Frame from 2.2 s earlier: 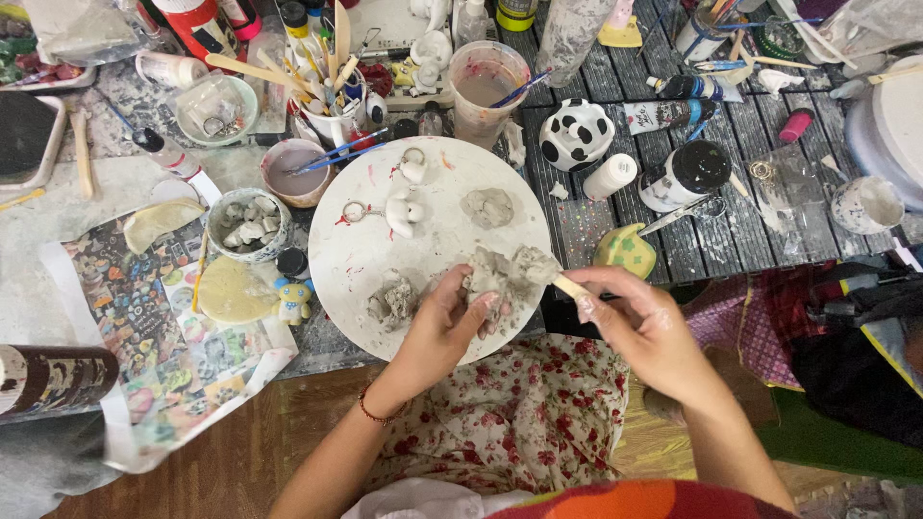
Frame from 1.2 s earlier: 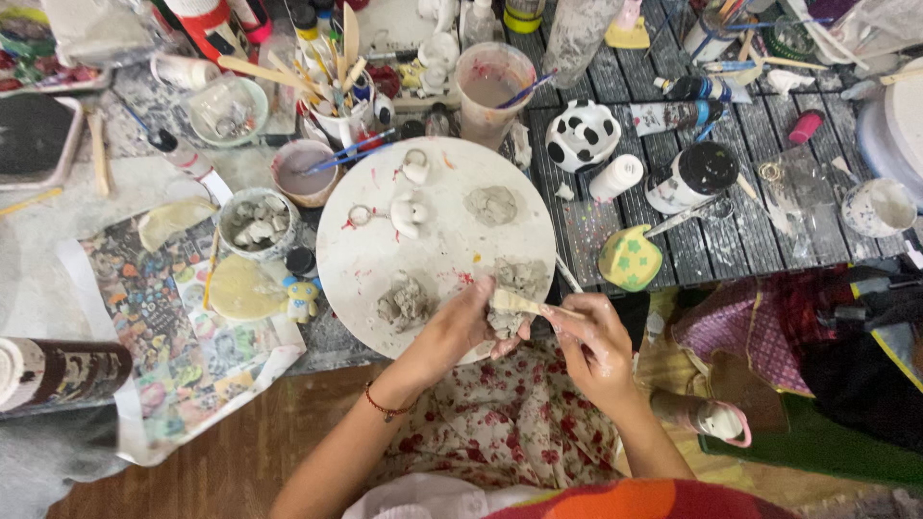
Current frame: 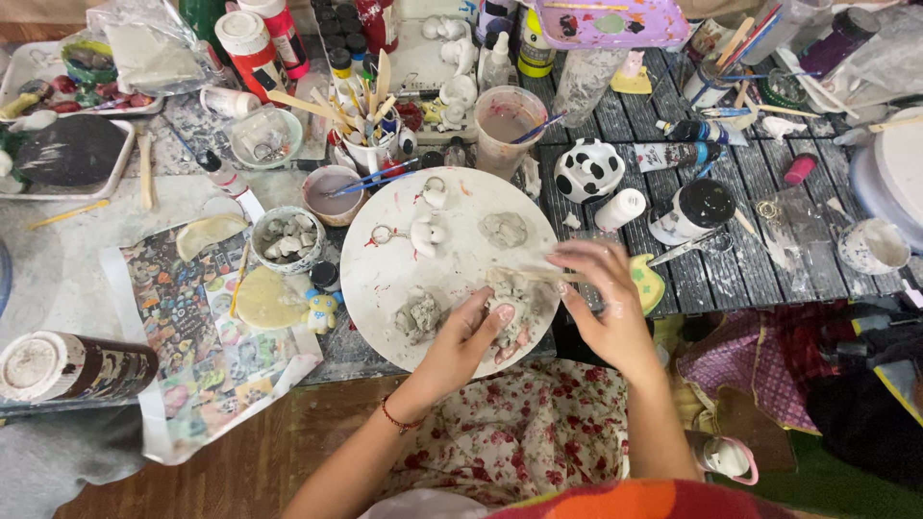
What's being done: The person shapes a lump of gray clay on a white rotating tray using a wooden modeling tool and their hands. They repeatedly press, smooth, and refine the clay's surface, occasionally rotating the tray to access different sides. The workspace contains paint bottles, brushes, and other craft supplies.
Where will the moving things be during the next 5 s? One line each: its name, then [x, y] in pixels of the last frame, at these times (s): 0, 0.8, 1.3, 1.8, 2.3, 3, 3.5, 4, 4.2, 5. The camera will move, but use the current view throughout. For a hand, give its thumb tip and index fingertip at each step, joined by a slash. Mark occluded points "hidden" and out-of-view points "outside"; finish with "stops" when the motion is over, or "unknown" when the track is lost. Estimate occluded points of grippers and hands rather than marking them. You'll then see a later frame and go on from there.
lump of gray clay: [509, 307] [518, 309] [517, 314] [515, 311] [514, 315] [528, 321] stops
left hand: [504, 313]/[510, 295] [517, 317]/[534, 303] [489, 294]/[528, 300] [516, 329]/[526, 295] [512, 329]/[522, 301] [525, 322]/[548, 300] [529, 330]/[545, 306] [510, 308]/[548, 293] [508, 291]/[553, 294] [516, 323]/[534, 302]
right hand: [562, 286]/[552, 261] [551, 276]/[520, 274] [532, 322]/[530, 292] [531, 330]/[550, 289] [522, 327]/[523, 299] [559, 315]/[540, 296] [553, 323]/[543, 302] [550, 323]/[552, 305] [548, 324]/[554, 304] [567, 319]/[559, 292]

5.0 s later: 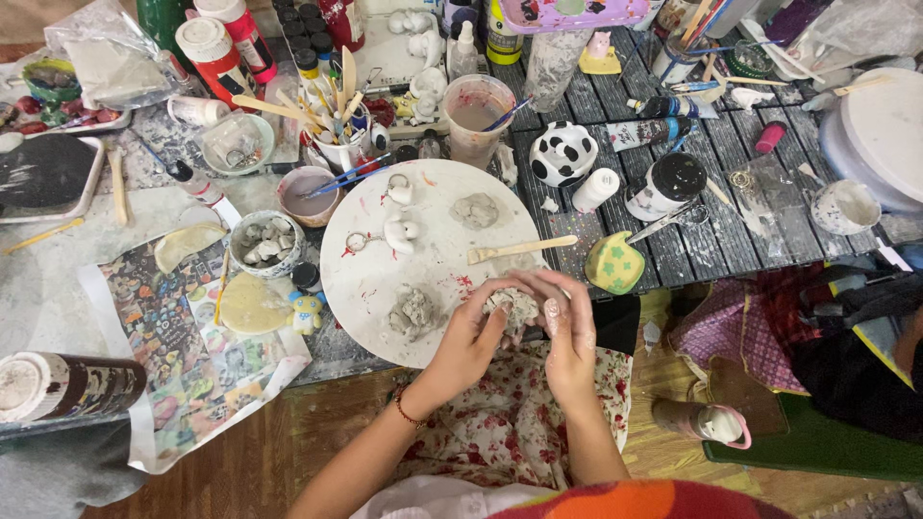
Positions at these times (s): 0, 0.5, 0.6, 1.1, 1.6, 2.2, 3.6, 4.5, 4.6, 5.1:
left hand: [504, 310]/[520, 288] [511, 326]/[529, 280] [505, 327]/[531, 278] [512, 307]/[520, 283] [505, 310]/[517, 291] [501, 302]/[517, 292] [500, 318]/[520, 299] [509, 307]/[508, 301] [508, 307]/[506, 302] [509, 306]/[511, 297]
right hand: [553, 302]/[543, 276] [555, 300]/[533, 274] [549, 301]/[527, 273] [511, 315]/[526, 267] [510, 322]/[520, 272] [516, 321]/[534, 288] [530, 334]/[516, 300] [552, 310]/[523, 294] [552, 309]/[524, 295] [528, 313]/[529, 295]

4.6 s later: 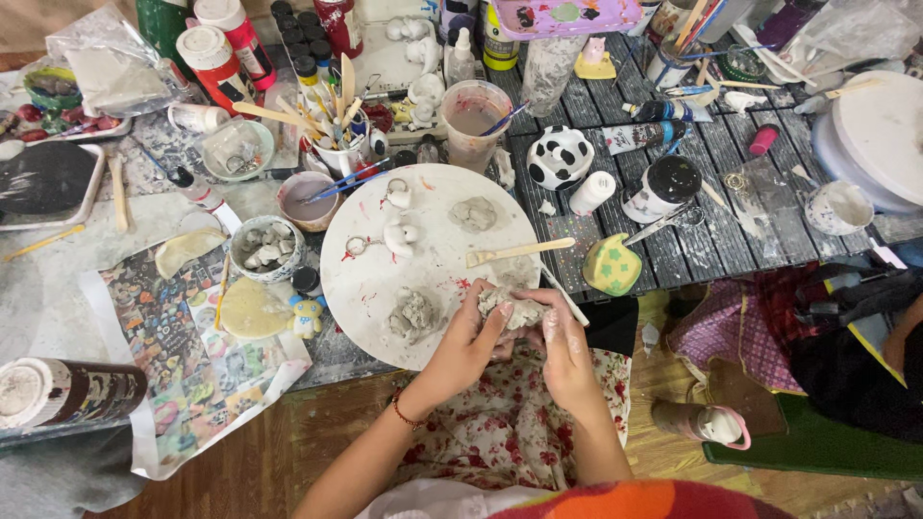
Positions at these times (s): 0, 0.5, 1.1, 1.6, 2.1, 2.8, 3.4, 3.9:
left hand: [507, 310]/[505, 305] [508, 309]/[510, 300] [513, 328]/[490, 290] [517, 321]/[511, 296] [509, 336]/[504, 300] [524, 328]/[498, 274] [510, 316]/[515, 285] [512, 325]/[514, 298]
right hand: [551, 311]/[523, 297] [527, 315]/[528, 298] [543, 316]/[519, 281] [536, 311]/[531, 293] [522, 323]/[522, 314] [558, 358]/[548, 259] [536, 302]/[514, 264] [521, 300]/[504, 290]

